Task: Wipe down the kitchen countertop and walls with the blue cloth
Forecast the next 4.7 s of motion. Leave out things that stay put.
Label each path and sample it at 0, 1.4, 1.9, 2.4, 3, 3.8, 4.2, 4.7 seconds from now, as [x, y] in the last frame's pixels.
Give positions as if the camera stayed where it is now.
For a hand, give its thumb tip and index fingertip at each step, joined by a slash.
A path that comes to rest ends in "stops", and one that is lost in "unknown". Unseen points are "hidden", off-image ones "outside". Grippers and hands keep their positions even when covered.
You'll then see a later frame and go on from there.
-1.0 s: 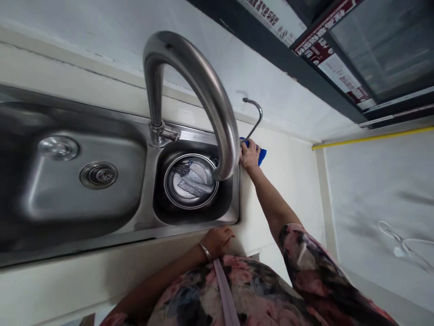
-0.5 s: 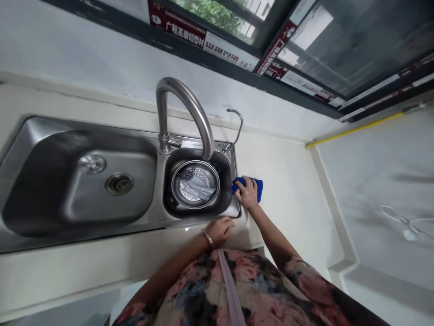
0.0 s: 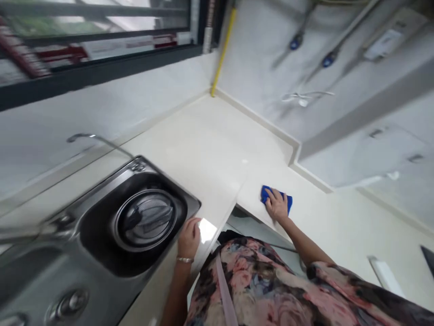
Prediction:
blue cloth: [277, 199] [343, 249] [305, 208] [346, 256] [355, 223] [348, 188] [345, 188] [337, 201]
left hand: [194, 224]/[199, 219] [273, 163]/[267, 155] [274, 163]/[270, 154] [288, 164]/[281, 157] [287, 163]/[278, 155] [283, 163]/[274, 153] stops
right hand: [267, 198]/[265, 189] [335, 235]/[341, 233] [296, 201]/[301, 194] [334, 242]/[340, 236] [351, 212]/[356, 212] [346, 180]/[347, 179] [337, 182]/[335, 177] [328, 194]/[329, 189]

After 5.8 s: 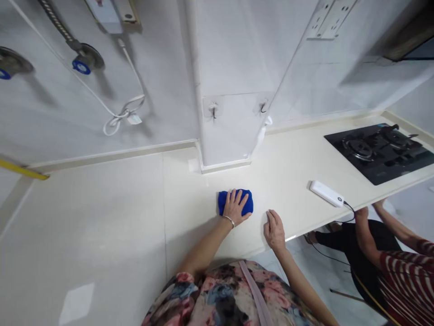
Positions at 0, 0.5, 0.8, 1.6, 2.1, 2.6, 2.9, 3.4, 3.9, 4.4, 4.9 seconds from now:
blue cloth: [235, 202] [170, 197] [184, 177] [184, 161] [210, 213] [219, 244] outside [141, 288] [210, 197] [232, 178] [244, 172]
left hand: [249, 213]/[246, 195] [187, 196]/[178, 184] [196, 176]/[194, 167] [194, 159]/[194, 153] [224, 213]/[224, 201] [232, 246]/[229, 230] [134, 306]/[120, 296] [162, 278]/[155, 260] [225, 200]/[224, 187] [244, 184]/[247, 174] [257, 174]/[256, 165]

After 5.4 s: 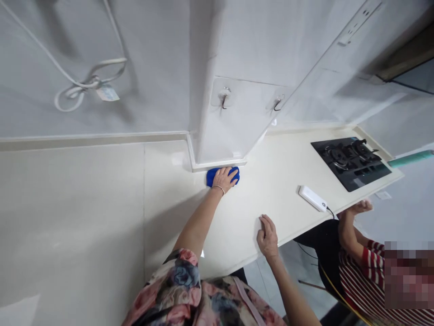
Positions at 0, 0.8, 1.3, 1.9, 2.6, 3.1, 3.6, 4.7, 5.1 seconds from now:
blue cloth: [223, 177] [111, 230] [133, 220] [138, 160] [63, 181] [5, 219] [138, 186] [42, 254] [134, 206]
left hand: [236, 180]/[236, 171] [131, 220]/[126, 206] [154, 218]/[155, 203] [154, 156]/[151, 147] [83, 168]/[75, 161] [40, 194]/[17, 190] [158, 182]/[153, 170] [74, 230]/[46, 226] [156, 198]/[142, 188]

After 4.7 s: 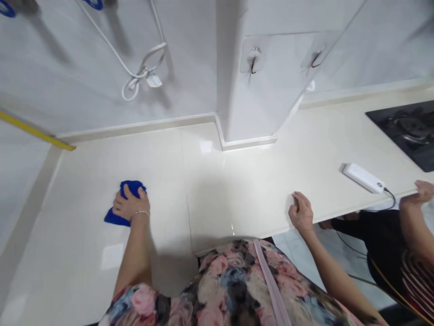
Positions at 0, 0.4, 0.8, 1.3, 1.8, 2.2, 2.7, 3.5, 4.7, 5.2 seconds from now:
blue cloth: [126, 203] [177, 175] [242, 188] [191, 184] [190, 146] [200, 128] [210, 158] [253, 188] [304, 116] [312, 149]
left hand: [141, 189]/[125, 186] [193, 170]/[181, 162] [260, 195]/[254, 179] [207, 186]/[202, 175] [205, 142]/[196, 133] [211, 125]/[209, 121] [224, 158]/[219, 146] [264, 197]/[267, 185] [321, 120]/[316, 112] [326, 157]/[326, 147]
right hand: [295, 205]/[293, 194] [294, 206]/[292, 195] [294, 205]/[292, 195] [294, 204]/[291, 193] [293, 205]/[290, 195] [292, 203]/[289, 192] [294, 202]/[292, 189] [293, 201]/[291, 191] [325, 272]/[322, 272] [319, 269]/[317, 272]

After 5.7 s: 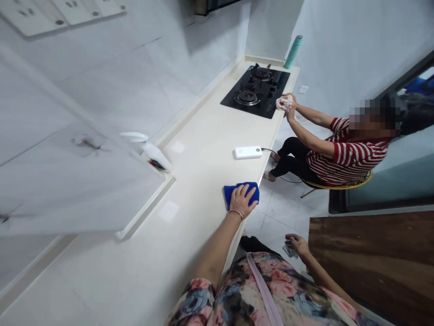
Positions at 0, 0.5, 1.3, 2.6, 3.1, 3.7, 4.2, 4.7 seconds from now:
blue cloth: [241, 196] [178, 250] outside outside [109, 274] [95, 244] [129, 275] [184, 270]
left hand: [256, 202]/[255, 188] [194, 246]/[188, 232] outside outside [121, 257]/[113, 247] [104, 231]/[100, 223] [144, 260]/[134, 250] [202, 263]/[192, 250]
right hand: [289, 235]/[288, 237] [223, 226]/[218, 224] [213, 240]/[208, 236] [241, 211]/[239, 198] [239, 216]/[235, 200] stops

